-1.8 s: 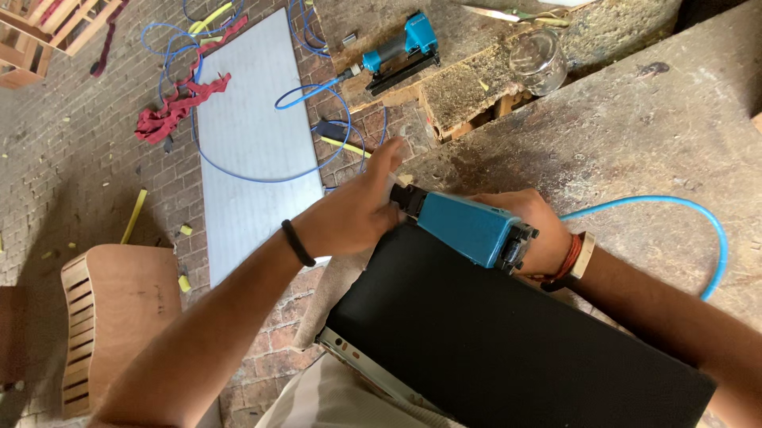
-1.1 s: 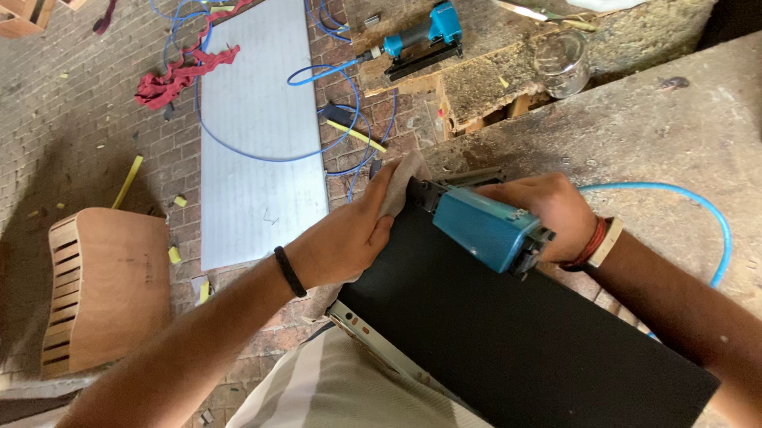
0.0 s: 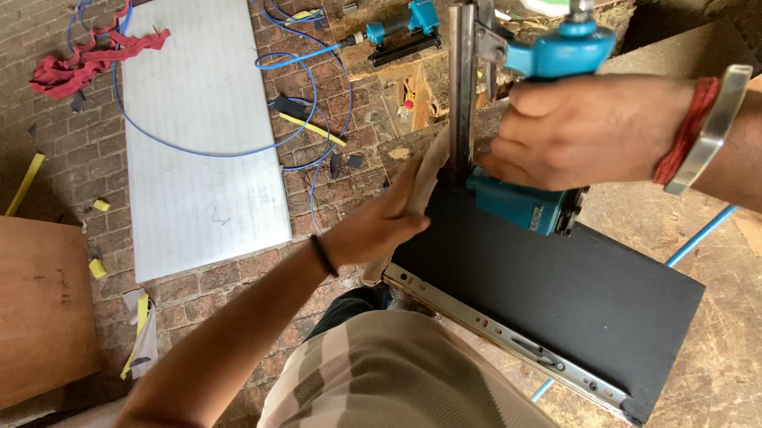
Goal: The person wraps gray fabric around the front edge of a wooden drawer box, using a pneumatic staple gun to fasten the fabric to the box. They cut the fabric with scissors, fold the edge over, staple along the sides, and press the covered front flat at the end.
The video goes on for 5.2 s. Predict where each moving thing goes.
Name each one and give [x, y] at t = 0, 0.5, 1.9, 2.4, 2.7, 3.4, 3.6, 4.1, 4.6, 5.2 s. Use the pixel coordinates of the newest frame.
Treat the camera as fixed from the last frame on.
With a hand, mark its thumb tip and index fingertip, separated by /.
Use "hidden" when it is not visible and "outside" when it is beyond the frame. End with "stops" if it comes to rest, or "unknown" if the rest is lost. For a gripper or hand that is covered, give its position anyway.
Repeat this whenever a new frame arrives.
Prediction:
black wooden drawer box: [536, 291] [536, 318] [516, 351] [503, 350] [493, 355] [510, 354] [516, 351] [526, 368] [509, 362] [505, 379]
blue pneumatic staple gun: [524, 137] [511, 190] [483, 243] [481, 208] [468, 210] [513, 196] [521, 183] [624, 226] [711, 401] outside
gray fabric cover: [411, 202] [412, 234] [383, 264] [380, 254] [367, 266] [379, 254] [383, 250] [384, 262] [373, 264] [371, 289]
left hand: [438, 217]/[426, 140] [424, 261]/[418, 185] [365, 252]/[393, 213] [385, 271]/[392, 201] [385, 281]/[382, 201] [396, 262]/[403, 183] [402, 257]/[409, 175] [415, 254]/[415, 186] [403, 235]/[411, 180] [410, 267]/[439, 202]
right hand: [527, 141]/[511, 129] [514, 203]/[493, 192] [481, 261]/[444, 246] [500, 224]/[448, 218] [475, 234]/[480, 229] [525, 215]/[466, 197] [530, 197]/[502, 183] [617, 226]/[580, 202] [685, 426]/[715, 395] outside

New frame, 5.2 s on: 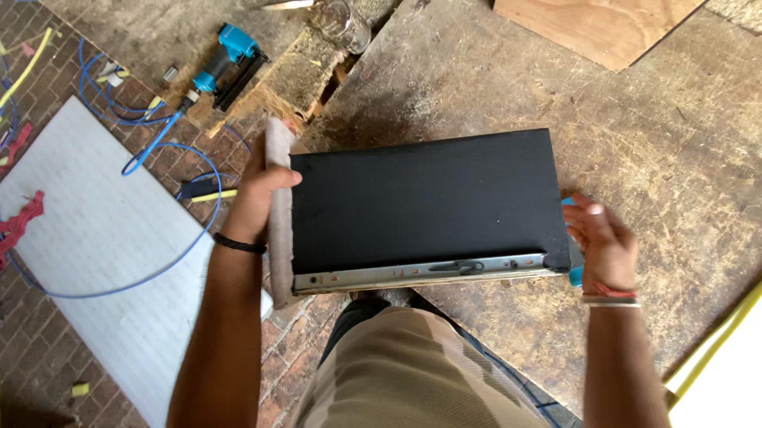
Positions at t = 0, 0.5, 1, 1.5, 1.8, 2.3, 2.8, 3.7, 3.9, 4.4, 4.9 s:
black wooden drawer box: [419, 212] [382, 213] [290, 176] [355, 200] [395, 239] [414, 236] [361, 181] [314, 101] [333, 103] [361, 126] [382, 132]
blue pneumatic staple gun: [575, 244] [593, 251] stops
large brass-handled scissors: hidden hidden [540, 207] [540, 207] [540, 207] [540, 207] [540, 207] [540, 207] [540, 207] [542, 193] [521, 205]
gray fabric cover: [280, 214] [254, 235] [249, 281] [403, 311] [469, 393] [434, 339] [431, 272] [410, 139] [443, 163] [456, 200] [449, 210]
left hand: [291, 175]/[286, 120] [249, 199]/[248, 143] [215, 247]/[203, 213] [362, 310]/[352, 296] [413, 314]/[408, 289] [274, 196]/[266, 189] [332, 256]/[296, 205] [348, 212]/[348, 190] [378, 249]/[381, 212] [408, 297]/[415, 262] [399, 309]/[398, 275]
right hand: [586, 210]/[576, 201] [518, 196]/[542, 184] [315, 57]/[339, 15] [298, 48]/[339, 44] [476, 151]/[490, 114] [539, 237]/[584, 135] [517, 104]/[550, 70] [447, 262]/[454, 247] [503, 239]/[528, 218] [508, 216]/[536, 204] [500, 232]/[495, 231]

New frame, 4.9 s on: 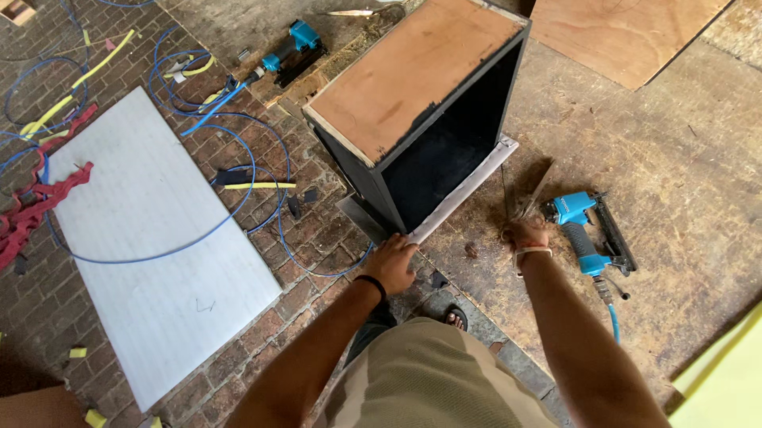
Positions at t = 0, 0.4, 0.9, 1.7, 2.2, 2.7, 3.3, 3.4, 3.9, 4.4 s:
black wooden drawer box: [417, 119] [420, 131] [371, 181] [365, 211] [366, 213] [369, 216] [377, 206] [380, 197] [394, 175] [387, 168]
large brass-handled scissors: [527, 204] [502, 250] [453, 323] [380, 329] [374, 329] [378, 332] [434, 335] [435, 327] [447, 317] [453, 295]
gray fabric cover: [464, 190] [455, 205] [452, 227] [451, 238] [447, 243] [450, 243] [456, 233] [457, 229] [458, 213] [461, 195]
left hand: [411, 272]/[414, 244] [404, 271]/[398, 245] [401, 288]/[405, 275] [408, 289]/[405, 290] [406, 287]/[398, 296] [408, 289]/[403, 294] [405, 285]/[401, 290] [401, 279]/[397, 277] [393, 267]/[394, 263] [379, 273]/[375, 272]
right hand: [506, 210]/[501, 212] [469, 258]/[472, 271] [424, 321]/[418, 339] [350, 351]/[337, 354] [343, 341]/[336, 361] [349, 349]/[341, 370] [427, 355]/[437, 379] [426, 352]/[437, 370] [444, 340]/[463, 352] [445, 321]/[456, 332]

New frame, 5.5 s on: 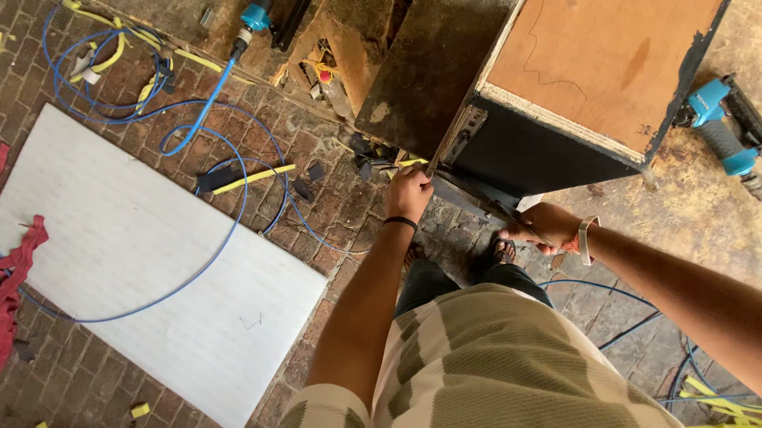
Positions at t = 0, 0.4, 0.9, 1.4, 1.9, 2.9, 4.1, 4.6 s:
black wooden drawer box: [577, 101] [577, 101] [577, 101] [577, 101] [577, 101] outside [388, 10] outside
large brass-handled scissors: [500, 212] [488, 236] [427, 236] [430, 236] [492, 273] [646, 190] [387, 68] [554, 145]
gray fabric cover: [470, 200] [476, 204] [473, 205] [473, 207] [473, 208] [485, 134] [486, 57] [490, 152]
left hand: [431, 180]/[428, 179] [423, 173]/[421, 172] [424, 175]/[421, 179] [422, 181]/[420, 179] [438, 221]/[436, 217] [397, 174]/[403, 190] [421, 152]/[435, 142] [423, 168]/[406, 156]
right hand: [498, 236]/[520, 245] [492, 264]/[495, 267] [415, 253]/[410, 265] [413, 256]/[419, 269] [491, 311]/[496, 317] [626, 226]/[624, 243] [415, 105]/[436, 79] [550, 183]/[570, 184]

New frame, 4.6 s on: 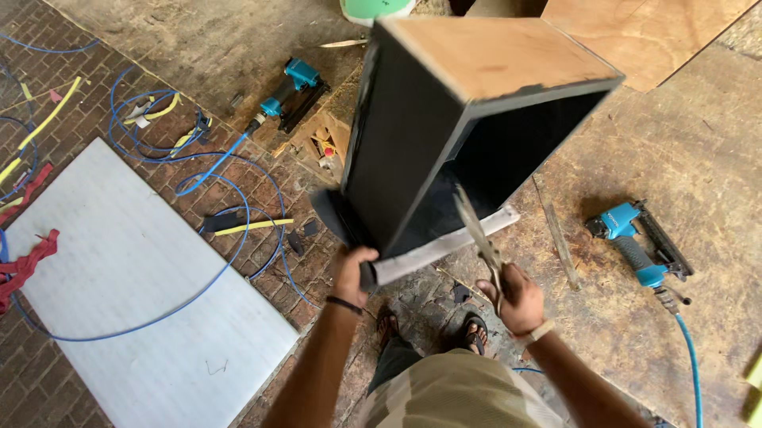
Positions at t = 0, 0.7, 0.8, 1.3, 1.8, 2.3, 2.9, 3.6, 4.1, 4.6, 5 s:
black wooden drawer box: [458, 143] [542, 152] [538, 144] [557, 157] [566, 183] [534, 187] stops
large brass-handled scissors: [486, 250] [565, 238] [561, 217] [578, 228] [547, 297] [536, 367] [543, 358] [525, 270] [512, 210] [499, 186] [487, 155]
gray fabric cover: [435, 247] [402, 139] [409, 132] [432, 160] [436, 162] [446, 207] [463, 193] [469, 173] [468, 177] [463, 177] [459, 175]
thin gray fabric strip: hidden hidden hidden hidden hidden hidden hidden hidden [547, 180] [552, 154] [559, 145]
left hand: [373, 253]/[364, 240] [395, 106]/[410, 98] [407, 102]/[405, 90] [446, 172]/[421, 111] [450, 231]/[470, 225] [502, 242]/[509, 241] [537, 265]/[538, 264] [611, 270]/[608, 260] [672, 271]/[664, 267] [710, 287]/[701, 283] [726, 283]/[709, 292]
right hand: [478, 282]/[499, 285] [550, 283]/[553, 298] [544, 264]/[545, 282] [559, 274]/[557, 290] [544, 356]/[550, 375] [503, 426]/outside [501, 406]/outside [487, 331]/[538, 369] [511, 285]/[529, 272] [487, 245]/[520, 243] [447, 200]/[502, 221]

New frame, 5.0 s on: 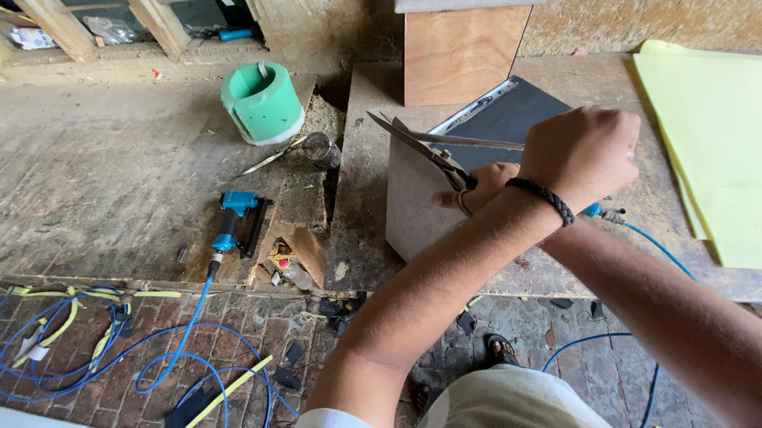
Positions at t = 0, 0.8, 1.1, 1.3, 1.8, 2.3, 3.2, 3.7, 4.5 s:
black wooden drawer box: [488, 149] [488, 149] [511, 130] [509, 105] [437, 149] [452, 122] [452, 152] [453, 142] [463, 132]
blue pneumatic staple gun: [592, 209] [592, 209] [592, 209] [592, 209] [592, 209] [592, 209] [528, 190] [573, 175] [457, 175]
large brass-handled scissors: [441, 160] [590, 167] [572, 151] [547, 143] [533, 102] stops
gray fabric cover: [419, 196] [412, 226] [404, 205] [396, 190] [347, 228] [358, 221] [348, 220] [354, 218] [364, 208]
thin gray fabric strip: [470, 141] [241, 211] [252, 233] stops
left hand: [616, 143]/[614, 152] [267, 232]/[230, 230] [459, 224]/[407, 194] [460, 201]/[402, 183] [338, 204]/[342, 193] [354, 198]/[332, 194] [372, 207]/[342, 190] [380, 205]/[339, 189] [397, 206]/[357, 181]
right hand: [433, 204]/[473, 202] [578, 193]/[582, 218] [560, 161]/[567, 172] [535, 147]/[542, 156] [485, 117]/[480, 101] [427, 202]/[398, 177] [522, 206]/[528, 184] [574, 182]/[570, 182] [444, 163]/[442, 180]

